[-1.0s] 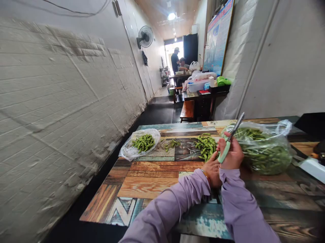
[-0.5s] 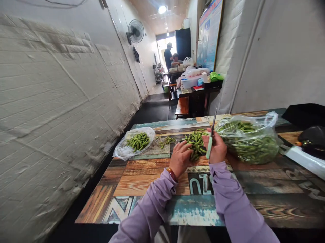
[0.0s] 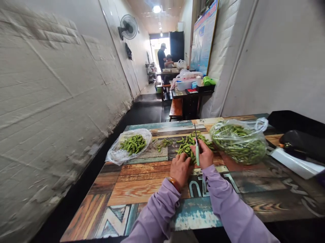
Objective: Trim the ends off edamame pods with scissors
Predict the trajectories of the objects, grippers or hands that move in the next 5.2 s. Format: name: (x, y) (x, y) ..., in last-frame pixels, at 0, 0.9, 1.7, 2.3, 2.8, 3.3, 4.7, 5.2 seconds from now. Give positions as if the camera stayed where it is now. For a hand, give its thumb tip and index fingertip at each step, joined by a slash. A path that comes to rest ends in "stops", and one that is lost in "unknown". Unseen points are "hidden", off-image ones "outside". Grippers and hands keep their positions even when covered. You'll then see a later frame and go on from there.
scissors with pale green handles: (197, 144) (182, 151) (180, 150) (175, 151) (176, 151) (175, 151) (171, 149) (169, 149)
left hand: (193, 165)/(192, 161) (186, 167)/(186, 158) (185, 151)/(184, 149) (178, 154)/(181, 156) (179, 154)/(182, 156) (177, 154)/(180, 154) (173, 152)/(176, 152) (173, 153)/(176, 154)
right hand: (192, 146)/(195, 139) (182, 155)/(183, 145) (207, 141)/(201, 137) (236, 126)/(239, 130) (228, 146)/(229, 136) unknown

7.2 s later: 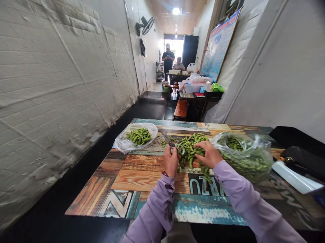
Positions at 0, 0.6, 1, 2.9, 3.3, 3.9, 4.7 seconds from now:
scissors with pale green handles: (172, 144) (171, 145) (171, 145) hidden (198, 141) (191, 150) (181, 156)
green edamame pod: hidden hidden hidden (184, 164) (181, 158) (176, 150) (170, 149)
left hand: (175, 148)/(177, 147) (174, 148)/(177, 146) (174, 147)/(176, 144) (185, 146)/(186, 144) (184, 167)/(181, 165) (177, 151)/(176, 150) (176, 150)/(175, 149)
right hand: (198, 155)/(195, 148) (187, 183)/(179, 172) (193, 156)/(187, 151) unknown

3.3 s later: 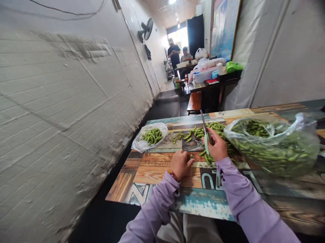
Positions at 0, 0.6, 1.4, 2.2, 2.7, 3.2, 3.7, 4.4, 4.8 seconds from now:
scissors with pale green handles: (206, 134) (198, 144) (189, 151) (190, 150) (195, 149) (188, 150) (190, 151) (203, 139) (203, 139)
green edamame pod: (187, 153) (181, 145) (175, 145) (177, 144) (173, 144) (174, 144) (173, 143) hidden hidden
left hand: (193, 161)/(191, 160) (182, 146)/(182, 145) (181, 145)/(182, 144) (182, 146)/(183, 146) (176, 144)/(175, 143) (178, 144)/(176, 145) (177, 144)/(175, 143) (190, 141)/(189, 141) (185, 141)/(184, 143)
right hand: (203, 139)/(207, 129) (195, 147)/(195, 136) (189, 159)/(188, 145) (189, 157)/(188, 147) (191, 153)/(192, 144) (188, 158)/(188, 147) (189, 156)/(188, 147) (197, 140)/(199, 135) (197, 141)/(198, 135)

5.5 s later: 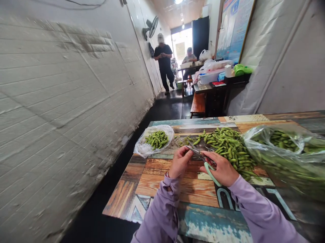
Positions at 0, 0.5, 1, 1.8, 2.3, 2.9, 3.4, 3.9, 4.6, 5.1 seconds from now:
scissors with pale green handles: (203, 157) (203, 158) (203, 158) (204, 157) (204, 157) (223, 147) (220, 148) (213, 153) (204, 160) (203, 159)
green edamame pod: hidden hidden hidden hidden hidden hidden (215, 163) (196, 153) (185, 149) (185, 149)
left hand: (194, 151)/(195, 151) (195, 153)/(197, 152) (194, 152)/(193, 154) (191, 150)/(188, 149) (191, 150)/(189, 149) (217, 170)/(218, 171) (214, 166)/(214, 167) (196, 151)/(195, 150) (189, 148)/(187, 148) (189, 148)/(187, 149)
right hand: (202, 167)/(201, 154) (202, 168)/(200, 155) (202, 167)/(200, 155) (202, 166)/(201, 153) (202, 166)/(201, 153) (217, 150)/(216, 141) (215, 151)/(213, 142) unknown

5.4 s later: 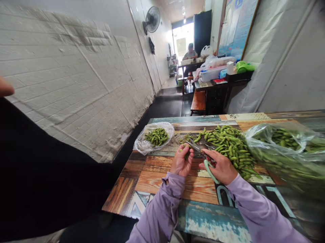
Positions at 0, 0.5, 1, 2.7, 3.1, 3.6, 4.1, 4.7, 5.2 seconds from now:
scissors with pale green handles: (203, 156) (203, 155) (206, 154) (226, 144) (217, 145) (210, 151) (208, 155) stops
green edamame pod: hidden hidden hidden hidden (201, 148) (191, 145) (189, 149) (188, 148) (189, 144)
left hand: (189, 146)/(187, 146) (189, 145)/(186, 146) (194, 147)/(195, 147) (220, 163)/(220, 161) (204, 149)/(202, 150) (198, 146)/(197, 144) (197, 149)/(198, 150) (197, 149)/(194, 150) (190, 144)/(188, 143)
right hand: (202, 164)/(200, 151) (202, 164)/(201, 152) (204, 162)/(204, 148) (219, 146)/(220, 138) (213, 151)/(214, 141) (208, 161)/(206, 147) (207, 165)/(204, 152) (208, 162)/(205, 151) (206, 161)/(205, 149)

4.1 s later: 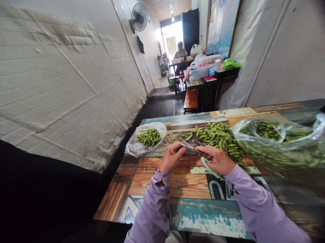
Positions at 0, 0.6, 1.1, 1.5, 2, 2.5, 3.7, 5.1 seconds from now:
left hand: (187, 148)/(189, 149) (187, 148)/(185, 149) (180, 143)/(179, 142) (185, 146)/(182, 145) (186, 146)/(183, 145) (186, 147)/(182, 145) (179, 144)/(176, 144) unknown
right hand: (198, 163)/(195, 150) (200, 159)/(197, 149) (197, 159)/(196, 147) (199, 156)/(199, 144) (196, 161)/(195, 147) (196, 162)/(194, 148) (202, 153)/(200, 143) unknown

